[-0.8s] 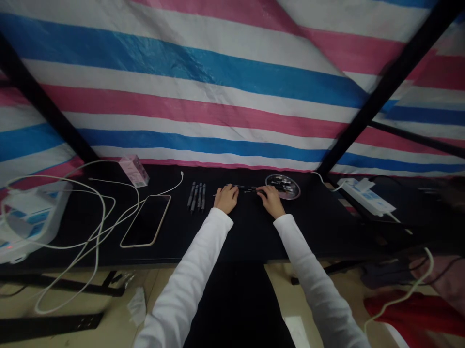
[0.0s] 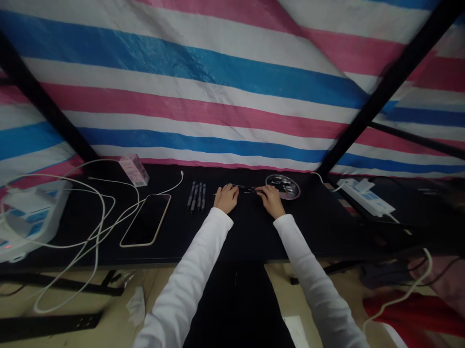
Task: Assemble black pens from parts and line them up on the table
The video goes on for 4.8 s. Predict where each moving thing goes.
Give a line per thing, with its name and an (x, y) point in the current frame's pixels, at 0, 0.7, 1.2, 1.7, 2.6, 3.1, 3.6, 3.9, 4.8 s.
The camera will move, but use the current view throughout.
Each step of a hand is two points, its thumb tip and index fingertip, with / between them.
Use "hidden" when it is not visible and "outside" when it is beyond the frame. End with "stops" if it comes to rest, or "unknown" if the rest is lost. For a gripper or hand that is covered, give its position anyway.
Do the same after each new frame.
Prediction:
left hand: (238, 191)/(238, 193) (243, 197)/(249, 192) (243, 197)/(250, 189) (241, 199)/(251, 192) (239, 196)/(248, 191) (242, 195)/(248, 191) (241, 196)/(252, 191) (241, 195)/(249, 191) (240, 196)/(248, 187)
right hand: (259, 193)/(255, 190) (254, 195)/(250, 192) (253, 195)/(250, 193) (250, 197)/(248, 196) (255, 196)/(253, 196) (254, 195)/(253, 192) (256, 192)/(256, 202) (255, 193)/(252, 196) (252, 196)/(250, 193)

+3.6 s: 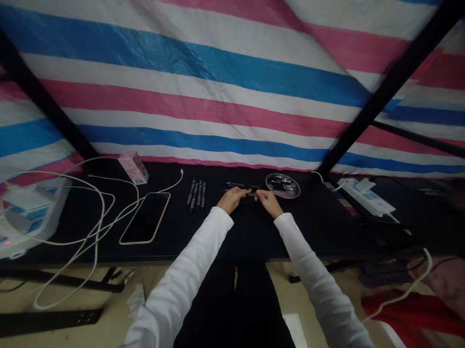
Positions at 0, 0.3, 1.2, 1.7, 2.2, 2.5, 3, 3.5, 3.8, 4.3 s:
black pen with translucent barrel: (250, 194) (248, 192) (247, 192) (250, 196) (248, 187) (239, 183) (241, 184) (239, 184) (237, 183) (240, 185)
left hand: (241, 195)/(251, 190) (241, 194)/(249, 189) (240, 194)/(248, 185) (241, 196)/(252, 193) (245, 188)/(244, 177) (237, 180)/(239, 179) (242, 182)/(242, 182) stops
right hand: (256, 191)/(256, 201) (255, 192)/(252, 194) (251, 195)/(250, 191) (253, 194)/(256, 203) (257, 189)/(254, 196) (249, 195)/(248, 194) (250, 193)/(247, 197) (251, 192)/(249, 194) stops

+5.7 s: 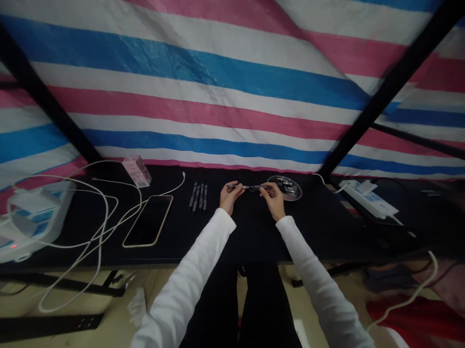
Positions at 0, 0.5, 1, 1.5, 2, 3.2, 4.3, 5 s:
black pen with translucent barrel: (251, 188) (264, 187) (264, 190) (269, 189) (278, 185) hidden hidden (255, 190)
thin pen refill: hidden hidden hidden (258, 194) (261, 192) (242, 179) (238, 178) hidden
left hand: (242, 185)/(237, 182) (253, 198)/(256, 194) (255, 197)/(256, 197) (256, 198)/(257, 199) (254, 198)/(255, 201) (236, 181)/(245, 180) (236, 181)/(239, 177) (245, 192)/(245, 192)
right hand: (262, 189)/(262, 186) (265, 188)/(263, 184) (264, 187)/(258, 188) (273, 184)/(267, 187) (285, 181)/(280, 185) (254, 198)/(253, 196) (243, 208)/(238, 203) (261, 191)/(257, 191)

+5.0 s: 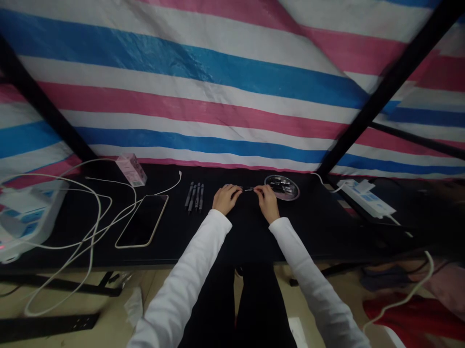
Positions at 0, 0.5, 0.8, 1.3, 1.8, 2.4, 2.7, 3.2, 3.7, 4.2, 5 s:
right hand: (258, 191)/(254, 190) (257, 191)/(252, 191) (254, 192)/(251, 191) (260, 196)/(257, 194) (263, 196)/(260, 191) (265, 189)/(263, 185) (269, 186)/(270, 183) (266, 187)/(267, 184) (263, 188)/(264, 185) (257, 190)/(258, 188) (256, 192)/(254, 189)

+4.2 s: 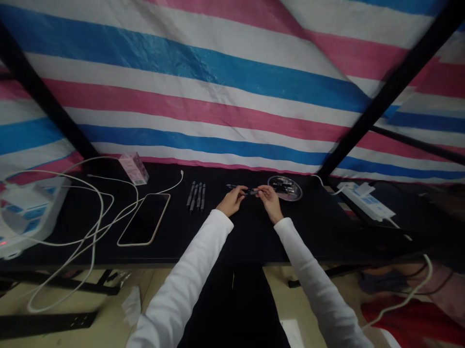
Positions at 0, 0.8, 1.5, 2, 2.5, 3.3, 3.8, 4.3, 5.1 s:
black pen with translucent barrel: (251, 191) (250, 192) (250, 191) (250, 191) (251, 195) (238, 193) (224, 194) stops
left hand: (243, 197)/(248, 189) (241, 196)/(245, 192) (240, 194)/(245, 192) (241, 194)/(246, 192) (239, 196)/(245, 200) (234, 184)/(232, 180) (220, 180)/(223, 177) stops
right hand: (259, 191)/(259, 189) (258, 192)/(256, 189) (257, 193)/(256, 189) (258, 192)/(256, 190) (258, 194)/(261, 203) (255, 193)/(248, 201) stops

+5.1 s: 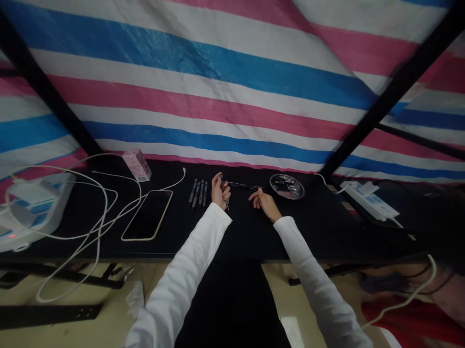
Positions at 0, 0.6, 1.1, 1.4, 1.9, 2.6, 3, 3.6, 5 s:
black pen with translucent barrel: (225, 193) (218, 193) (212, 193) stops
left hand: (220, 177)/(222, 173) (224, 190)/(216, 174) (218, 192)/(218, 184) (228, 194)/(233, 183) (239, 192)/(239, 192) (241, 192)/(243, 192) (239, 190)/(241, 183) (242, 189)/(243, 189) (242, 186)/(238, 191)
right hand: (260, 188)/(250, 200) (260, 190)/(253, 197) (256, 194)/(251, 188) (253, 194)/(251, 189) (255, 194)/(253, 194) (254, 195)/(252, 194) (262, 190)/(257, 187) (263, 190)/(258, 188) (276, 188)/(276, 190)

